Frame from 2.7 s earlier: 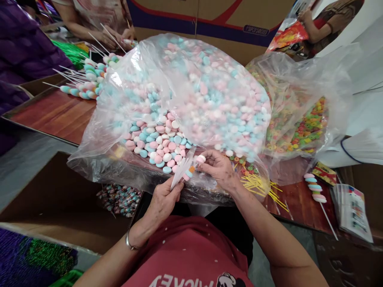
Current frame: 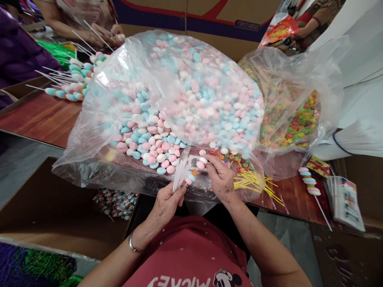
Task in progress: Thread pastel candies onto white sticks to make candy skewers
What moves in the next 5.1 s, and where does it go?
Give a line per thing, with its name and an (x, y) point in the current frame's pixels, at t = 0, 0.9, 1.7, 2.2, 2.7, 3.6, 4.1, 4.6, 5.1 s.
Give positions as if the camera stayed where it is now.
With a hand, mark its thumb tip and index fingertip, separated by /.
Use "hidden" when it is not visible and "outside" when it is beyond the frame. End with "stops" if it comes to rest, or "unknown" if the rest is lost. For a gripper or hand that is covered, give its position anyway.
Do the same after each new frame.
bundle of white sticks: (180, 171) (179, 172) (172, 173) (170, 173) (169, 174) (173, 176) (189, 180) (187, 177) (187, 176)
pastel candy skewer: (191, 177) (192, 175) (187, 171) (185, 173) (184, 172) (188, 175) (202, 182) (198, 179) (198, 179)
pink and white candy pair: (201, 163) (198, 168) (190, 165) (188, 166) (187, 166) (190, 169) (206, 175) (203, 173) (203, 173)
green gummy ring: hidden hidden hidden hidden hidden hidden (222, 163) (211, 166) (209, 167)
left hand: (184, 188)/(184, 196) (186, 185)/(185, 195) (183, 181)/(179, 193) (180, 183)/(177, 194) (178, 183)/(177, 192) (182, 186)/(179, 199) (194, 190)/(189, 204) (191, 189)/(186, 202) (191, 188)/(187, 201)
right hand: (207, 164)/(200, 155) (202, 172)/(194, 162) (224, 154)/(220, 154) (206, 152)/(201, 151) (202, 156)/(197, 155) (238, 162)/(235, 159) (223, 165)/(221, 162) (212, 169)/(209, 165) (211, 168)/(207, 166)

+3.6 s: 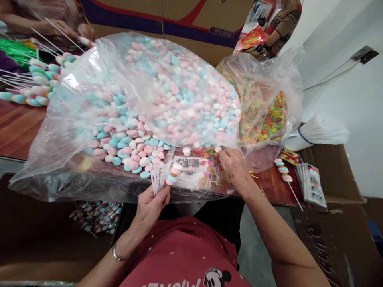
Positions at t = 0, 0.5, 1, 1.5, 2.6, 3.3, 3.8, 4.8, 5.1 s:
bundle of white sticks: (159, 177) (175, 179) (172, 177) (173, 176) (172, 178) (172, 181) (172, 182) (159, 176) (160, 176)
pastel candy skewer: (174, 175) (187, 180) (184, 178) (184, 178) (183, 181) (184, 183) (182, 186) (172, 179) (172, 178)
pink and white candy pair: (176, 169) (191, 173) (189, 171) (189, 171) (188, 174) (189, 178) (185, 183) (175, 174) (176, 174)
green gummy ring: hidden (206, 160) (196, 164) (194, 165) (193, 168) (194, 173) (188, 180) (179, 168) (180, 168)
left hand: (169, 186)/(166, 199) (180, 189)/(176, 203) (177, 188)/(173, 202) (178, 187)/(174, 201) (176, 189)/(173, 202) (177, 191)/(173, 204) (177, 191)/(174, 203) (165, 187)/(163, 202) (166, 188)/(163, 202)
right hand: (222, 159)/(219, 156) (207, 162)/(205, 160) (197, 167)/(193, 163) (196, 166)/(192, 164) (196, 166)/(194, 164) (197, 175)/(187, 173) (189, 184)/(183, 183) (191, 146)/(187, 145) (192, 151)/(187, 151)

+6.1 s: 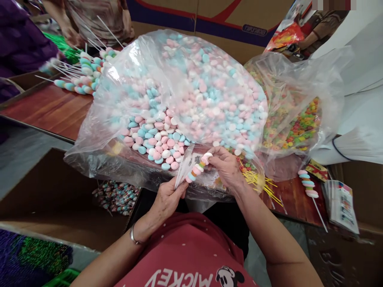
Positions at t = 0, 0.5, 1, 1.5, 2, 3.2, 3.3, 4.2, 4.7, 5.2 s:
bundle of white sticks: (183, 170) (183, 169) (180, 170) (177, 170) (187, 172) (197, 170) (196, 170) (181, 163) (150, 165) (172, 176)
pastel candy skewer: (195, 171) (195, 172) (193, 174) (192, 170) (208, 166) (317, 188) (318, 186) (302, 180) stops
pink and white candy pair: (197, 169) (198, 169) (195, 171) (194, 168) (208, 165) hidden hidden hidden hidden hidden
green gummy ring: (201, 164) (200, 165) (197, 167) (204, 164) (211, 160) hidden hidden hidden hidden hidden
pink and white candy pair: (206, 158) (204, 159) (200, 164) (198, 164) (215, 156) (311, 176) (311, 177) (297, 169) stops
left hand: (186, 183)/(182, 196) (187, 183)/(182, 196) (184, 184)/(180, 193) (184, 181)/(181, 191) (196, 184)/(197, 194) (210, 182)/(208, 183) (206, 178)/(206, 181) (191, 166)/(198, 171) (163, 167)/(166, 168) (182, 183)/(181, 185)
right hand: (206, 158)/(209, 155) (205, 160)/(206, 158) (204, 169)/(197, 161) (202, 172)/(196, 160) (211, 166)/(216, 152) (308, 188)/(314, 187) (312, 190)/(318, 188) (213, 174)/(208, 161) (177, 161)/(174, 159) (190, 154)/(187, 152)

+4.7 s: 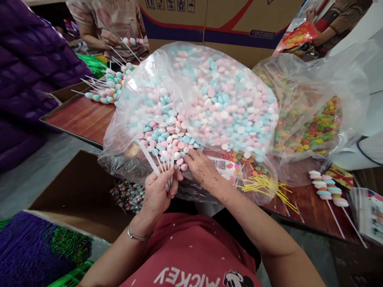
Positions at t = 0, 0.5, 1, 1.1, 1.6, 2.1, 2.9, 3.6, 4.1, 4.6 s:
bundle of white sticks: (163, 166) (183, 177) (190, 193) (188, 191) (191, 191) (183, 189) (183, 181) (185, 178) (187, 174) (188, 173)
white candy stick: hidden hidden (206, 198) (202, 195) (204, 194) (195, 190) (198, 184) (206, 179) stops
pink and white candy pair: hidden (197, 152) (191, 160) (190, 160) (192, 156) (189, 160) (208, 170) (219, 162) (215, 165) (212, 167)
left hand: (175, 168)/(177, 169) (192, 183)/(191, 185) (198, 212)/(198, 221) (198, 210)/(198, 220) (200, 208)/(199, 213) (193, 204)/(190, 209) (196, 194)/(193, 195) (199, 188)/(196, 190) stops
right hand: (187, 163)/(184, 162) (199, 156)/(196, 154) (193, 161)/(187, 160) (193, 161)/(186, 162) (193, 157)/(192, 154) (191, 160)/(186, 161) (209, 173)/(208, 169) (221, 162)/(224, 160) (216, 164)/(219, 161) (212, 169)/(210, 164)

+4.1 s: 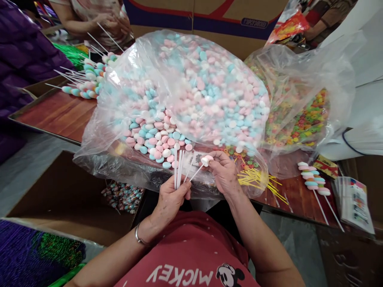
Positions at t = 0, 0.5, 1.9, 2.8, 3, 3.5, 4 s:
pink and white candy pair: (206, 160) (203, 163) (207, 161) (197, 170) (195, 166) (196, 170) (194, 169)
large clear bag of pastel candies: (180, 106) (180, 106) (180, 106) (180, 106) (180, 106) (180, 106) (171, 102)
left hand: (190, 182)/(187, 186) (190, 182)/(188, 187) (197, 184)/(198, 186) (193, 183)/(194, 179) stops
right hand: (207, 160)/(210, 156) (203, 165)/(202, 159) (209, 164)/(207, 158) (200, 178)/(190, 168) (213, 169)/(207, 156) (228, 159)/(223, 160) (247, 140)/(239, 135)

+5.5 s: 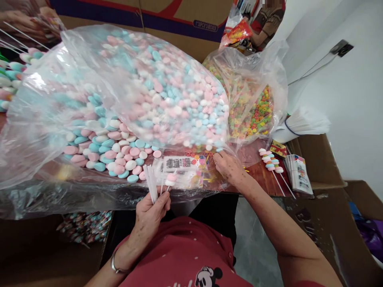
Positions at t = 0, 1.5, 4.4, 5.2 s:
bundle of white sticks: (151, 183) (186, 139) (172, 106) hidden
white candy stick: (168, 188) (185, 152) (181, 119) hidden
pink and white candy pair: (171, 179) (192, 147) (185, 111) hidden
large clear bag of pastel candies: (117, 113) (120, 110) (128, 108) (131, 106)
left hand: (169, 193)/(169, 190) (185, 154)/(184, 160) (181, 122)/(184, 124) unknown
right hand: (219, 162)/(215, 162) (226, 161)/(223, 162) (185, 154)/(183, 151) (191, 154)/(186, 154)

